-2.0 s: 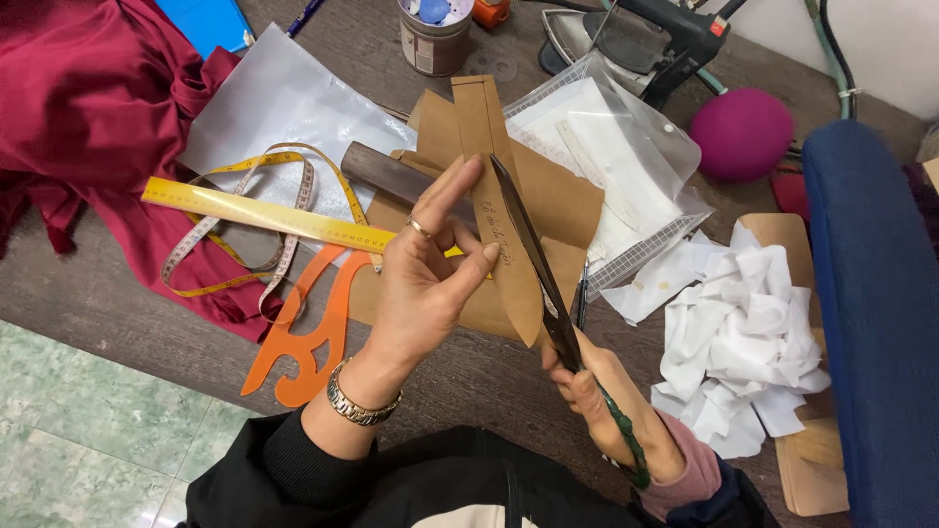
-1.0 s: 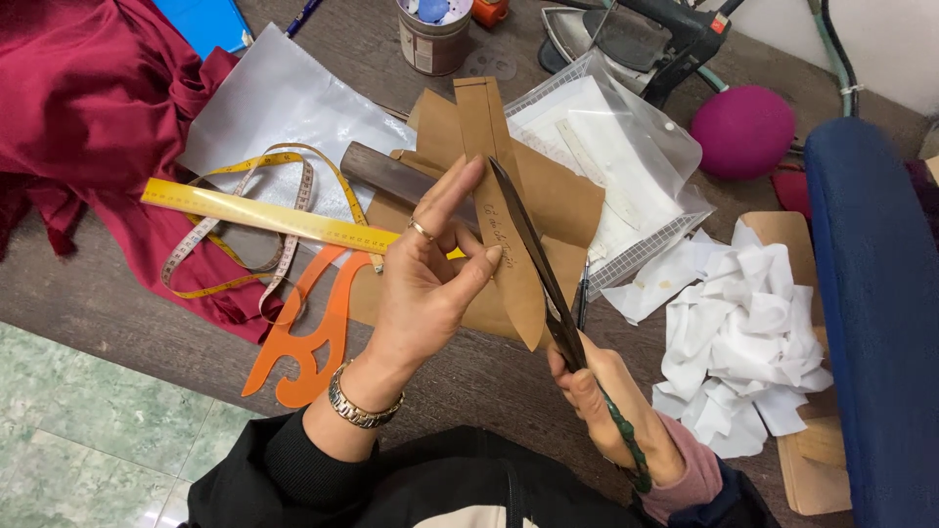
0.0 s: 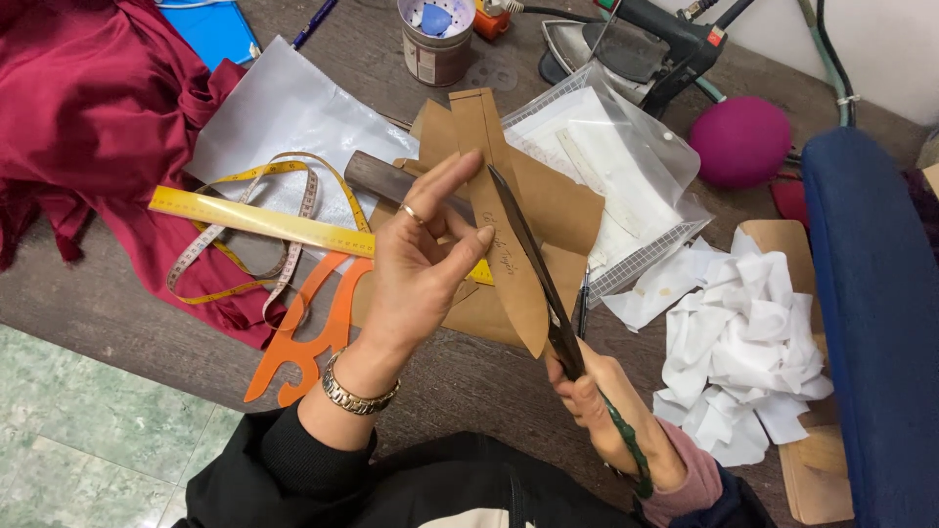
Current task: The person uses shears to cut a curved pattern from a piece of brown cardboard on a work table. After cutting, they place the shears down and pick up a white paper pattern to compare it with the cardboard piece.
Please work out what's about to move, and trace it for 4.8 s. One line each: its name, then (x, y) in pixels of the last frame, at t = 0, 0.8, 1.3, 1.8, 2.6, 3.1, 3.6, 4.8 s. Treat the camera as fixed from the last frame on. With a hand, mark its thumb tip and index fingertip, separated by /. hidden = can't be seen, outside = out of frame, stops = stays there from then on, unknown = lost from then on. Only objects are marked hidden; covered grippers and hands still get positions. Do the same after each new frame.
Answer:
curved brown cardboard pattern piece: (502, 235) (506, 250) (505, 252) (502, 253) (505, 254) (517, 259) (519, 268) (517, 267)
left hand: (493, 230)/(476, 161) (497, 245)/(471, 170) (497, 244)/(474, 171) (493, 246)/(471, 172) (496, 246)/(471, 173) (505, 252)/(474, 176) (505, 257)/(473, 180) (493, 232)/(477, 174)

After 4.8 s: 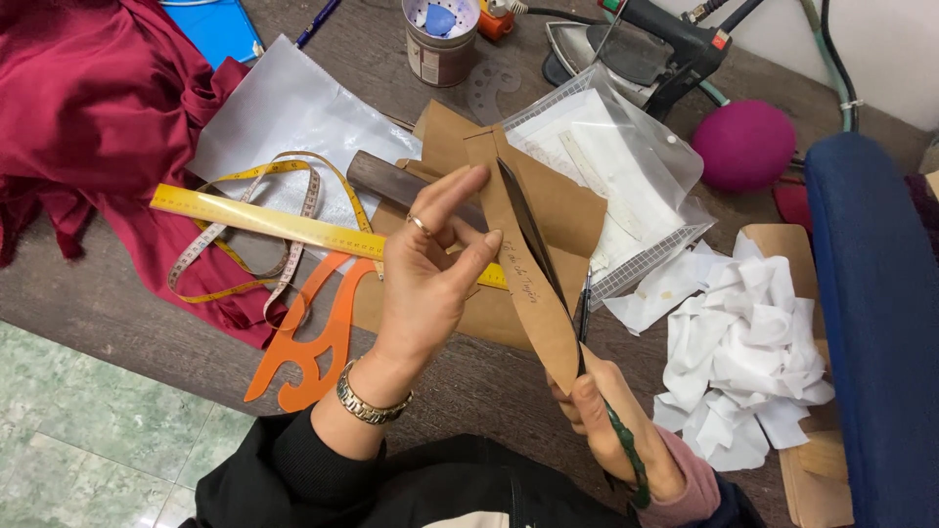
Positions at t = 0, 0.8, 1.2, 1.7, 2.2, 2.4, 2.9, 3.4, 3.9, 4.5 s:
large black shears with green handles: (575, 340) (577, 317) (575, 310) (573, 310) (572, 310) (572, 310) (566, 300) (551, 281) (551, 280) (561, 292)
curved brown cardboard pattern piece: (522, 270) (532, 284) (531, 285) (530, 286) (530, 287) (529, 288) (528, 290) (527, 289) (526, 291) (540, 305)
left hand: (499, 234)/(483, 176) (505, 250)/(478, 181) (506, 253)/(478, 185) (505, 255)/(475, 186) (506, 256)/(474, 188) (504, 257)/(475, 189) (504, 258)/(474, 193) (501, 259)/(472, 195) (499, 262)/(469, 195) (510, 272)/(483, 206)
right hand: (581, 381)/(558, 396) (563, 363)/(554, 377) (568, 374)/(578, 395) (558, 379)/(574, 393) (552, 385)/(567, 389) (557, 388)/(563, 395) (559, 397)/(563, 399) (555, 390)/(562, 400) (549, 383)/(550, 387) (561, 373)/(564, 384)

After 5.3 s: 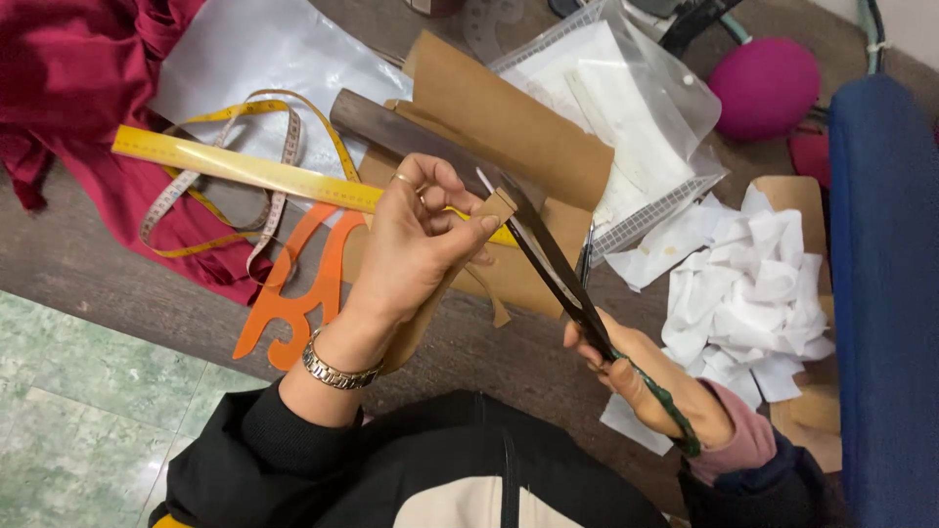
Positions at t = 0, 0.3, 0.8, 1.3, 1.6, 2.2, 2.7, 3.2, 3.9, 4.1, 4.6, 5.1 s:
large black shears with green handles: (584, 311) (588, 319) (588, 318) (590, 318) (591, 318) (592, 317) (592, 315) (592, 318) (640, 338) (635, 349) (641, 348) (636, 332)
curved brown cardboard pattern piece: (437, 293) (435, 309) (433, 311) (423, 317) (426, 321) (427, 321) (428, 322) (429, 323) (495, 315) (492, 357) stops
left hand: (494, 218)/(454, 190) (496, 230)/(459, 204) (497, 232)/(459, 206) (503, 237)/(496, 238) (507, 235)/(504, 245) (506, 232)/(503, 241) (509, 227)/(495, 248) (509, 228)/(498, 247) (457, 219)/(447, 216) (452, 298)/(436, 289) (455, 244)/(443, 234) (463, 231)/(457, 225)
right hand: (619, 364)/(564, 349) (620, 368)/(579, 365) (618, 367)/(589, 368) (617, 362)/(590, 368) (616, 368)/(588, 367) (615, 358)/(591, 366) (615, 359)/(611, 371) (604, 351)/(606, 371) (608, 362)/(641, 354) (610, 377)/(646, 356) (629, 384)/(661, 352) (620, 358)/(633, 342)

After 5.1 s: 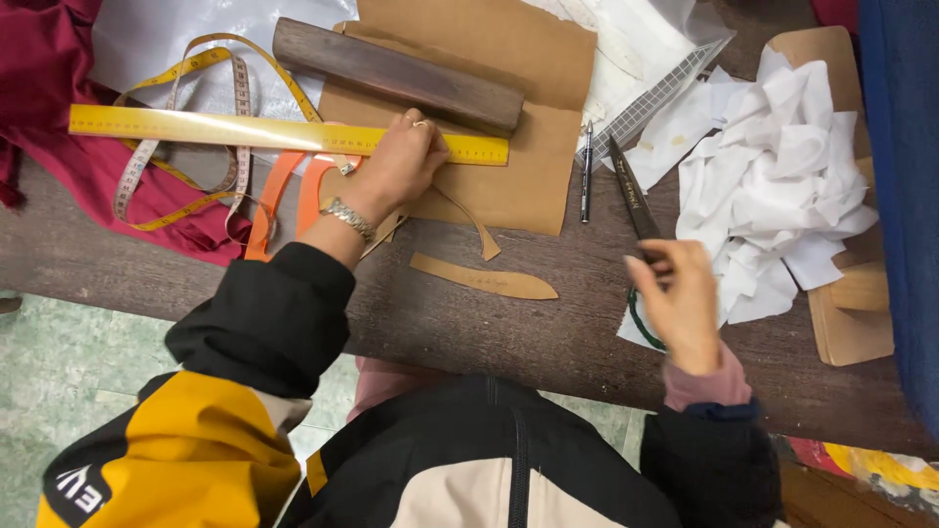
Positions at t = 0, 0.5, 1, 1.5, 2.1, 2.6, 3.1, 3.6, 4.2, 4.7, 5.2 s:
curved brown cardboard pattern piece: (484, 280) (484, 280) (484, 280) (484, 280) (484, 280) (484, 280) (484, 280) (482, 280) (587, 239) (550, 226) (526, 328)
thin brown cardboard offcut strips: (452, 202) (429, 197) (400, 185) (421, 185) (418, 157) (485, 222) (390, 223) (418, 248) (425, 235) (510, 273) hidden
left hand: (444, 159)/(436, 153) (425, 208)/(417, 190) (424, 207)/(421, 196) (425, 205)/(429, 199) (429, 167)/(433, 146) (510, 194)/(507, 198) (412, 209)/(404, 225) (429, 257)/(420, 264) (429, 257)/(419, 259) (488, 282)/(487, 275) (539, 288)/(546, 301)
right hand: (628, 263)/(641, 245) (459, 166)/(455, 153) (445, 165)/(447, 159) (496, 178)/(503, 161) (541, 197)/(546, 186) (507, 201)/(519, 194) (564, 278)/(573, 277) (545, 281)/(560, 278) (630, 264)/(633, 262) (620, 286)/(632, 280) (580, 282)/(593, 289)

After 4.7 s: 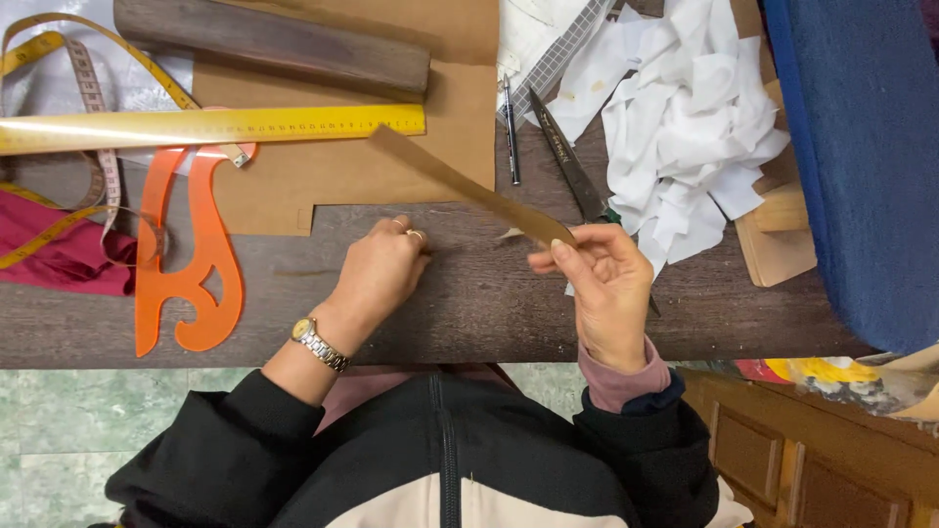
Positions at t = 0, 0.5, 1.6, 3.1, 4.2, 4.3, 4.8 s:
curved brown cardboard pattern piece: (472, 191) (461, 305) (431, 178) (419, 216) (479, 258) (475, 251) (465, 218)
thin brown cardboard offcut strips: (437, 249) hidden (354, 276) stops
left hand: (424, 263)/(421, 255) (470, 261)/(481, 274) (394, 175)/(359, 145) (383, 235)/(373, 235) (478, 279)/(471, 273) (469, 270)/(460, 265) (455, 235)/(446, 229)
right hand: (557, 244)/(568, 237) (512, 248)/(526, 253) (598, 220)/(619, 203) (494, 242)/(479, 228) (492, 245)/(482, 239) (494, 245)/(483, 240) (530, 175)/(467, 199)

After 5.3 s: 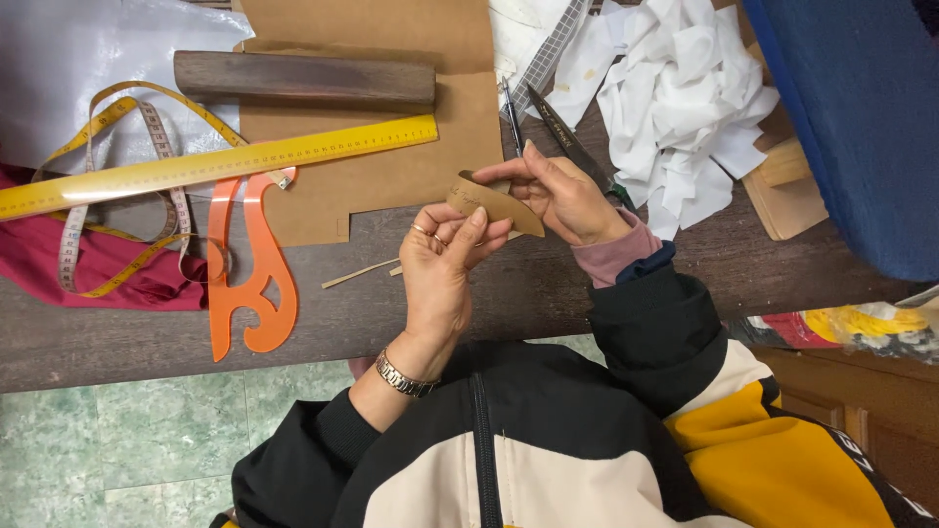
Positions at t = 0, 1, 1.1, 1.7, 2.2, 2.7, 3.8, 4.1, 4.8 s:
curved brown cardboard pattern piece: (484, 201) (484, 204) (483, 204) (480, 200) (478, 193) (472, 183) (474, 184) (475, 193) (478, 199)
left hand: (481, 212)/(469, 213) (485, 219)/(467, 219) (484, 217)/(465, 218) (482, 211)/(463, 212) (476, 202)/(459, 205) (467, 191)/(473, 208) (474, 198)/(474, 202) (473, 206)/(471, 207) (483, 218)/(472, 212)
right hand: (527, 144)/(479, 172) (527, 163)/(477, 176) (522, 202)/(475, 173) (514, 253)/(476, 176) (516, 233)/(484, 168) (518, 218)/(491, 158) (534, 138)/(489, 155) (522, 150)/(484, 159) (520, 168)/(491, 168)

